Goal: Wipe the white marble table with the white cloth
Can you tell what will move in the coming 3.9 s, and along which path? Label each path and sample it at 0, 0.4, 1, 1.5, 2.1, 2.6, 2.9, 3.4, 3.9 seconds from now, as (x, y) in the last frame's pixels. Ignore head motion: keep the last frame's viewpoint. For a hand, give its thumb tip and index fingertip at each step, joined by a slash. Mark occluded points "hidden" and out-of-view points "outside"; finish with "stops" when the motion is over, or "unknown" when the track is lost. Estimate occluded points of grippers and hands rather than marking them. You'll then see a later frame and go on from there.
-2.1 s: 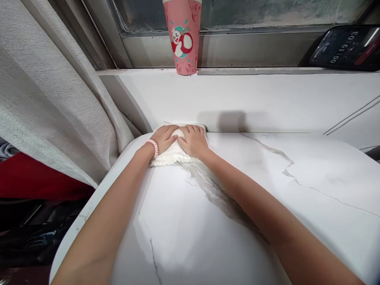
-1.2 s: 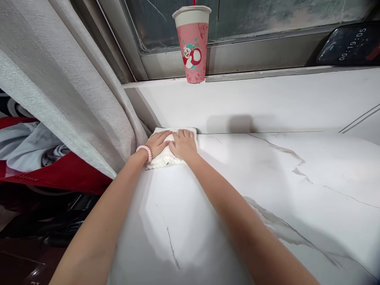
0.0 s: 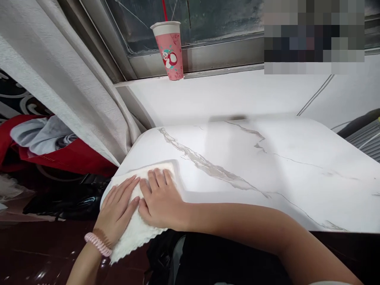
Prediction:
white cloth: (139, 207) (152, 213) (180, 196) (183, 150) (185, 138) (188, 135) (193, 134) (206, 139) (221, 183)
left hand: (133, 199)/(138, 178) (147, 204)/(150, 181) (175, 183)/(178, 165) (181, 142)/(183, 135) (183, 129)/(184, 124) (186, 126)/(186, 122) (191, 126)/(192, 121) (204, 132)/(204, 125) (219, 173)/(218, 159)
right hand: (137, 203)/(140, 180) (151, 208)/(152, 182) (180, 185)/(177, 167) (184, 143)/(183, 136) (187, 130)/(184, 125) (190, 128)/(187, 122) (196, 126)/(192, 121) (209, 133)/(205, 126) (225, 176)/(218, 159)

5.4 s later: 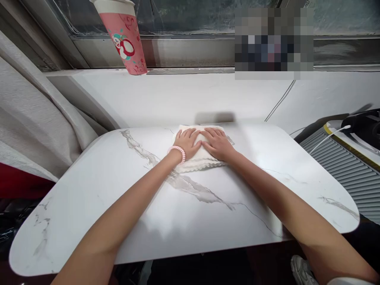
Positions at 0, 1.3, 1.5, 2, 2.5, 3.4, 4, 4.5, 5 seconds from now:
white cloth: (201, 149) (219, 135) (221, 136) (222, 136) (220, 136) (237, 167) (261, 208) (258, 203) (257, 203)
left hand: (200, 142)/(200, 133) (220, 127)/(218, 121) (221, 127)/(218, 121) (222, 126)/(219, 121) (222, 126)/(219, 120) (244, 159)/(238, 146) (264, 198)/(254, 173) stops
right hand: (203, 142)/(200, 133) (222, 129)/(219, 121) (222, 129)/(217, 121) (226, 128)/(219, 121) (224, 124)/(219, 120) (247, 153)/(238, 145) (268, 189)/(254, 173) (264, 182)/(253, 172) (264, 189)/(255, 175)

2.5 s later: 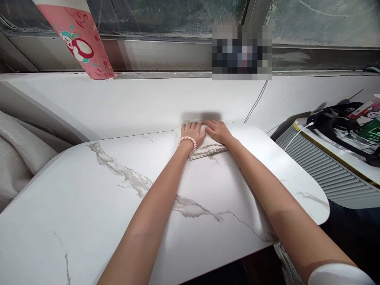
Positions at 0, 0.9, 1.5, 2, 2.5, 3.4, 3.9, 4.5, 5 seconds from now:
white cloth: (203, 140) (222, 172) (248, 213) (245, 209) (243, 208) (209, 173) (193, 145) (190, 142) (193, 163)
left hand: (204, 130)/(202, 125) (228, 163)/(222, 150) (249, 203)/(238, 177) (249, 200)/(237, 178) (251, 202)/(237, 176) (213, 164)/(208, 150) (193, 137)/(192, 128) (188, 134)/(188, 127) (193, 157)/(190, 144)
right hand: (206, 128)/(201, 124) (230, 157)/(221, 149) (252, 194)/(238, 177) (248, 187)/(237, 177) (248, 194)/(240, 180) (212, 158)/(208, 151) (195, 134)/(191, 128) (191, 130)/(188, 126) (195, 152)/(191, 142)

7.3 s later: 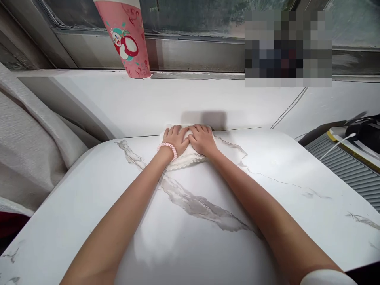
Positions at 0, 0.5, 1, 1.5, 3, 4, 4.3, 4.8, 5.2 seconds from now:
white cloth: (186, 148) (188, 147) (188, 146) (186, 156) (164, 219) (152, 152) (151, 149) (149, 153) (139, 175)
left hand: (188, 137)/(188, 130) (188, 136)/(188, 130) (187, 136)/(187, 130) (185, 148)/(185, 139) (161, 200)/(159, 182) (150, 139)/(150, 133) (149, 136)/(149, 130) (145, 142)/(146, 135) (132, 165)/(135, 153)
right hand: (191, 135)/(187, 129) (191, 134)/(190, 129) (191, 134)/(189, 130) (191, 145)/(189, 139) (168, 198)/(169, 185) (156, 137)/(157, 135) (155, 134)/(157, 133) (152, 139)/(154, 138) (140, 163)/(144, 156)

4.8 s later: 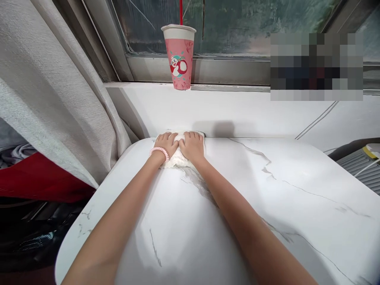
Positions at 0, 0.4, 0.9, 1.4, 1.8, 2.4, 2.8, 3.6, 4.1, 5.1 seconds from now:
white cloth: (178, 151) (172, 168) (132, 253) (114, 228) (145, 173) (149, 153) (150, 151) (139, 179) (137, 235) (176, 192)
left hand: (177, 141)/(176, 135) (167, 159)/(168, 150) (123, 230)/(134, 203) (113, 204)/(123, 186) (144, 159)/(148, 152) (147, 142)/(150, 138) (147, 139)/(150, 135) (136, 167)/(142, 157) (130, 217)/(139, 193) (171, 176)/(173, 164)
right hand: (183, 139)/(183, 139) (175, 158)/(177, 153) (127, 251)/(122, 227) (108, 224)/(109, 203) (143, 167)/(142, 160) (147, 147)/(146, 144) (147, 143)/(146, 141) (136, 176)/(138, 167) (130, 241)/(133, 213) (175, 189)/(170, 177)

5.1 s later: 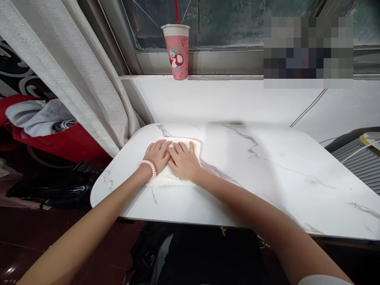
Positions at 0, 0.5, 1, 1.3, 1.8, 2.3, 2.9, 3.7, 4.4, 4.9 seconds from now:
white cloth: (172, 163) (175, 140) (175, 133) (176, 133) (188, 136) (200, 142) (204, 202) (213, 163) (214, 134) (215, 133)
left hand: (169, 151)/(172, 143) (172, 129)/(174, 125) (174, 124)/(175, 121) (174, 124)/(175, 120) (185, 128)/(184, 123) (198, 134)/(197, 128) (201, 187)/(202, 168) (211, 153)/(211, 145) (212, 122)/(211, 121) (212, 122)/(211, 120)
right hand: (170, 159)/(167, 151) (174, 133)/(171, 130) (176, 126)/(173, 123) (177, 127)/(175, 122) (189, 131)/(187, 125) (203, 138)/(201, 131) (206, 194)/(202, 176) (217, 148)/(213, 141) (220, 123)/(216, 121) (222, 122)/(217, 121)

